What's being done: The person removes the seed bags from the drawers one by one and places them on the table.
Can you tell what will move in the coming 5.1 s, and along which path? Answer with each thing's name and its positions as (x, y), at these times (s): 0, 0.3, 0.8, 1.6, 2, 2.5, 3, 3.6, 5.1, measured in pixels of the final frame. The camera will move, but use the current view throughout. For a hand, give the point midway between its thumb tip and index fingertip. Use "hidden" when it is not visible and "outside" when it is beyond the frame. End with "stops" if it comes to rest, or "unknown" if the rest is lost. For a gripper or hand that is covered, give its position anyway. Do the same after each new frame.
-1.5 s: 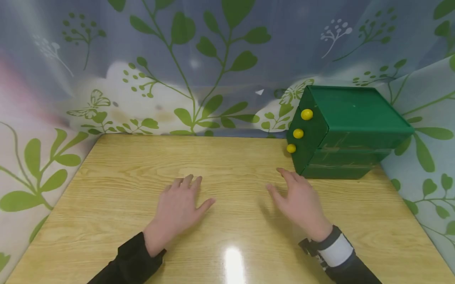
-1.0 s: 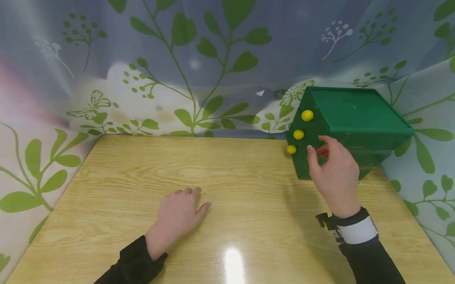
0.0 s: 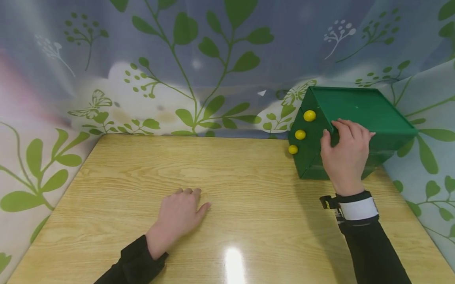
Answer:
green three-drawer cabinet: (348, 126) (345, 125) (336, 127) (322, 134) (311, 137) (302, 139) (289, 141) (272, 143) (245, 143)
green drawer with yellow knob: (316, 118) (313, 119) (308, 123) (296, 135) (288, 143) (283, 147) (273, 157) (263, 166) (246, 165)
left hand: (206, 196) (206, 195) (206, 195) (205, 196) (204, 196) (204, 195) (212, 174) (224, 154) (216, 155)
right hand: (324, 127) (325, 129) (323, 134) (319, 147) (314, 153) (313, 159) (308, 167) (297, 170) (276, 155)

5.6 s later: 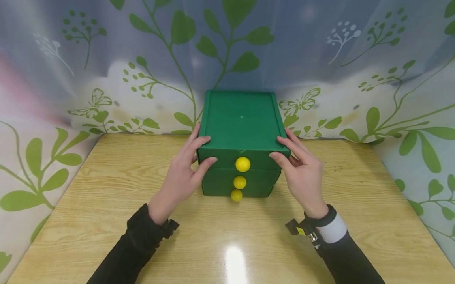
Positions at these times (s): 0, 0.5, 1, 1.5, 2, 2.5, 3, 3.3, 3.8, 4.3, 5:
green three-drawer cabinet: (242, 138) (239, 130) (240, 126) (241, 125) (241, 121) stops
green drawer with yellow knob: (243, 159) (240, 151) (241, 144) (240, 143) (241, 143) (241, 143) (241, 143) (241, 143) (241, 145) (242, 150) (243, 159)
left hand: (213, 149) (213, 142) (214, 136) (213, 134) (208, 128) stops
right hand: (273, 147) (269, 138) (270, 131) (269, 131) (269, 131) (266, 140) (239, 151) (238, 149) (238, 152) (239, 161) (241, 174)

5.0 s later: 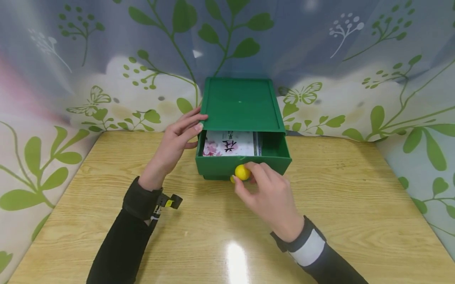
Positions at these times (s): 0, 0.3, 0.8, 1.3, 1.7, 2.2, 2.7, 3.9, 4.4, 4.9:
green drawer with yellow knob: (243, 159) (244, 163) (245, 170) (246, 176) (246, 179) stops
white seed bag with pink blossoms: (228, 144) (229, 147) (229, 153) (229, 159) (229, 162) (230, 162) (230, 162) (233, 163) (237, 161) (237, 162)
left hand: (206, 123) (205, 123) (206, 123) (206, 122) (205, 122) (205, 122) (202, 133) (216, 154) (222, 158) (222, 157)
right hand: (241, 173) (241, 179) (242, 191) (242, 202) (243, 208) (245, 208) (265, 197) (250, 172) (253, 168) (252, 165)

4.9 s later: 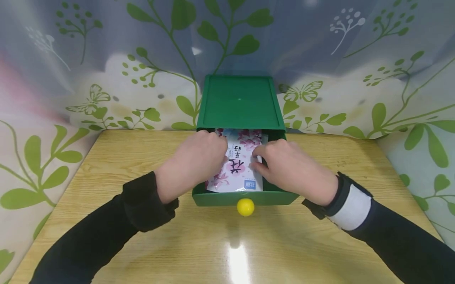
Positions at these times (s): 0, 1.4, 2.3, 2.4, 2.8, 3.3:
white seed bag with pink blossoms: (237, 160) (234, 157) (225, 169) (222, 167) (194, 161) (145, 179)
left hand: (221, 155) (220, 141) (208, 157) (205, 155) (178, 147) (136, 166)
right hand: (251, 163) (259, 147) (254, 163) (251, 163) (229, 159) (174, 177)

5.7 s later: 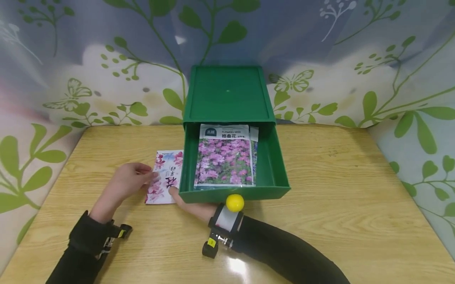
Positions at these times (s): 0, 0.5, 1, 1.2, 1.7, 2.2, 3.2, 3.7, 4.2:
left hand: (159, 171) (161, 170) (159, 164) (164, 161) (177, 152) (202, 145) (209, 154) (209, 150) (207, 135)

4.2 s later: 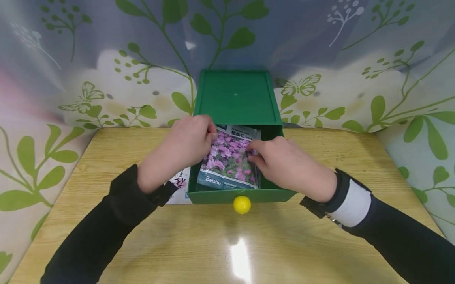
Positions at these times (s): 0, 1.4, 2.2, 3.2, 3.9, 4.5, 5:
seed bag with purple flower photo: (230, 157) (234, 160) (182, 183) (126, 198) (141, 178) stops
left hand: (215, 137) (216, 148) (162, 168) (118, 187) (134, 170) stops
right hand: (247, 158) (253, 151) (206, 185) (144, 199) (163, 182) stops

